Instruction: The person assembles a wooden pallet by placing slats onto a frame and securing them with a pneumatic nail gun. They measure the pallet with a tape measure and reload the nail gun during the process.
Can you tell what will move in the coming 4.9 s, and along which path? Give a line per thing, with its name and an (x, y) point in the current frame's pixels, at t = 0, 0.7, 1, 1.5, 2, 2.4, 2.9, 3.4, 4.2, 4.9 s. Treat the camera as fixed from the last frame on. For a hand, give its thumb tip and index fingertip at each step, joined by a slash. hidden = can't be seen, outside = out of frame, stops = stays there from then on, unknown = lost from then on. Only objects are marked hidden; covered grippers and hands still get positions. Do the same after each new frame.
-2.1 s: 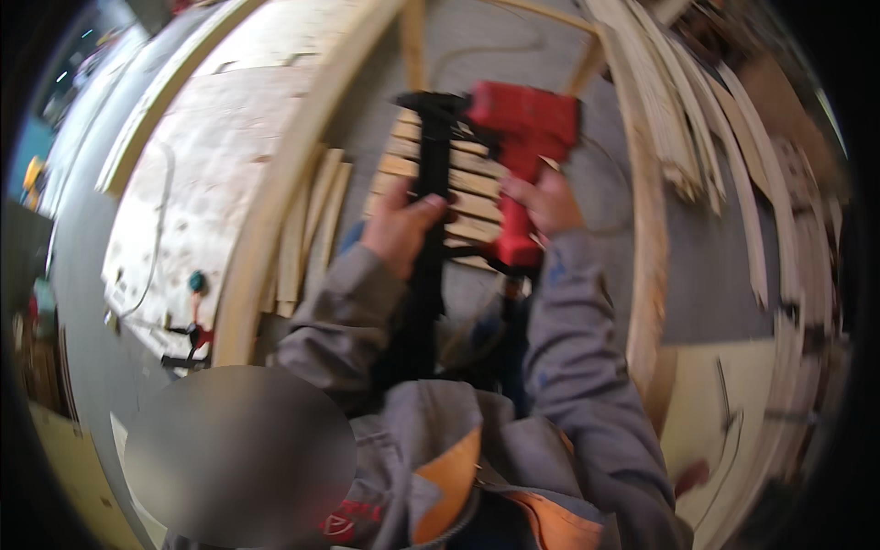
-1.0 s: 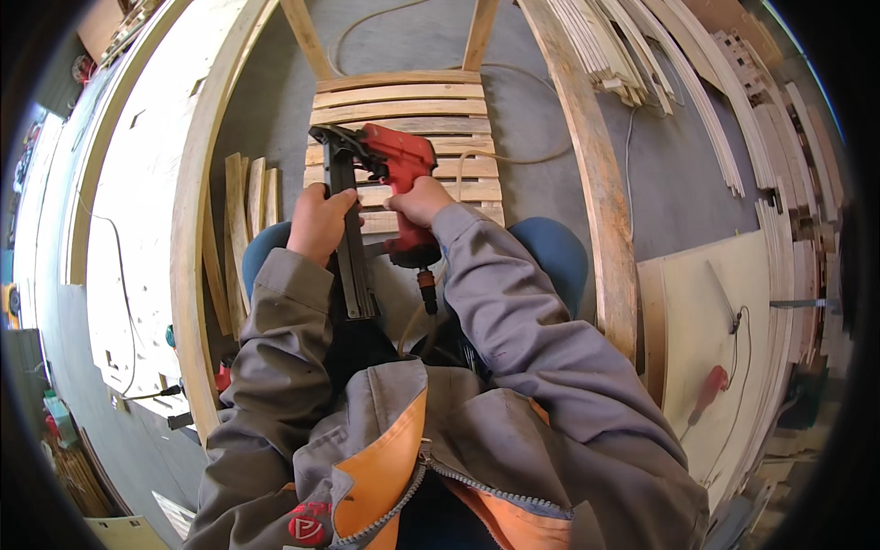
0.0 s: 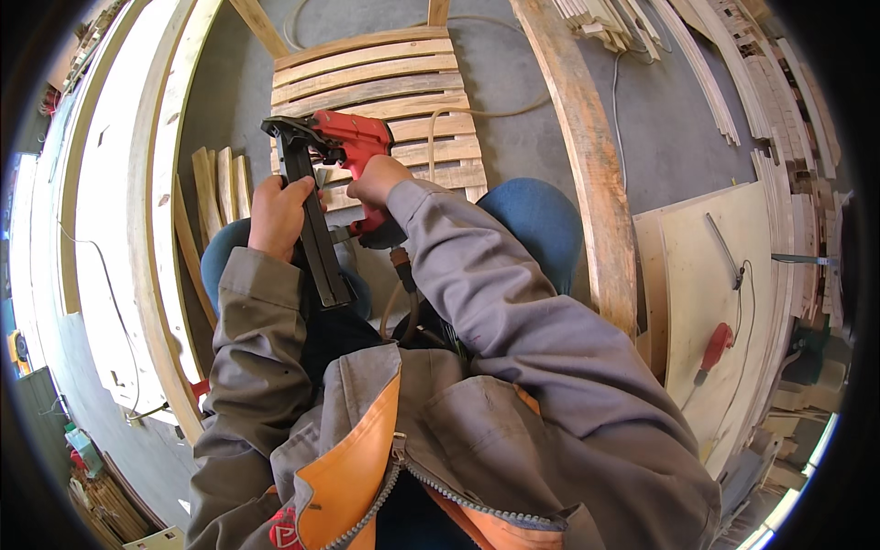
red and black pneumatic nail gun: (344, 154) (341, 163) (334, 159) (327, 161) (328, 158) (330, 156) (329, 155) (331, 154) (331, 155) (317, 152)
left hand: (307, 177)/(312, 184) (311, 182)/(314, 189) (299, 182)/(303, 186) (289, 196)/(293, 197) (288, 198)/(288, 195) (290, 195)/(289, 193) stops
right hand: (355, 192)/(367, 189) (352, 197)/(366, 194) (379, 154)/(400, 164) (443, 190)/(442, 196) (445, 187)/(444, 192) (444, 187)/(443, 191) (445, 187)/(445, 190) (476, 192)/(460, 191) (469, 197)/(464, 195) (474, 193)/(465, 199)

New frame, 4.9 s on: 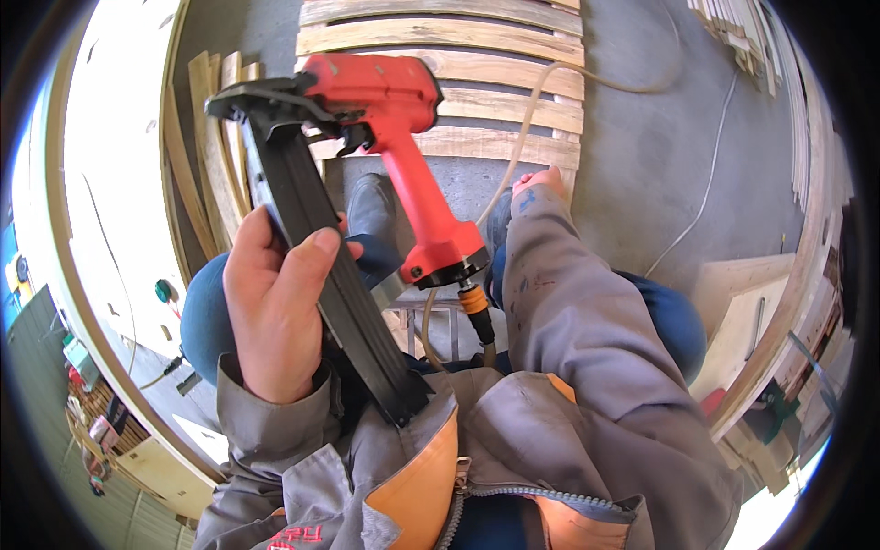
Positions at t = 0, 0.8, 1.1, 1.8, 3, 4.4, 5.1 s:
red and black pneumatic nail gun: (371, 137) (409, 131) (451, 120) (530, 91) (495, 94) (489, 116) (598, 99)
left hand: (323, 233)/(320, 209) (400, 216)/(384, 206) (392, 216)/(389, 193) (370, 209)/(375, 142) (332, 105)/(380, 121) (368, 106)/(392, 123) (327, 102)/(363, 68)
right hand: (554, 169)/(541, 172) (568, 105)/(517, 111) (511, 126)/(459, 139) (574, 133)/(482, 68) (519, 130)/(480, 105) (495, 87)/(472, 92) (589, 163)/(562, 111)

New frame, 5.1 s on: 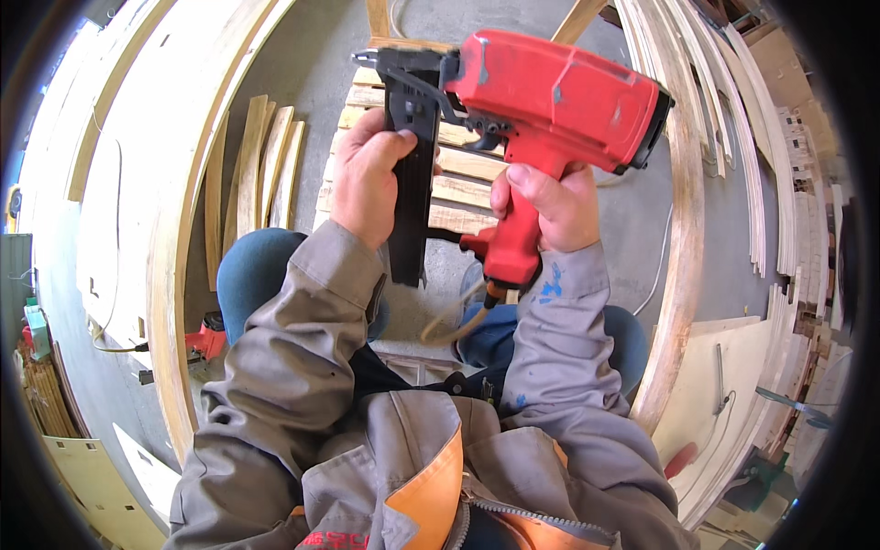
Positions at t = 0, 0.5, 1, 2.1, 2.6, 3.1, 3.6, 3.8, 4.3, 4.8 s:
red and black pneumatic nail gun: (523, 144) (516, 153) (499, 152) (487, 170) (482, 166) (469, 157) (334, 190) (309, 208) (305, 199) (302, 200)
left hand: (406, 135)/(424, 126) (402, 145)/(419, 140) (408, 150)/(423, 154) (411, 140)/(425, 166) (400, 141)/(420, 164) (395, 153)/(364, 151) (510, 222)/(511, 184) (499, 222)/(498, 186) (489, 218)/(490, 181) (489, 216)/(494, 184)
right hand: (518, 168)/(508, 152) (509, 171)/(500, 165) (500, 172)/(494, 164) (489, 180)/(485, 176) (494, 184)/(483, 179) (476, 180)/(468, 167) (343, 222)/(345, 197) (327, 238)/(340, 206) (324, 232)/(339, 200) (318, 237)/(339, 203)

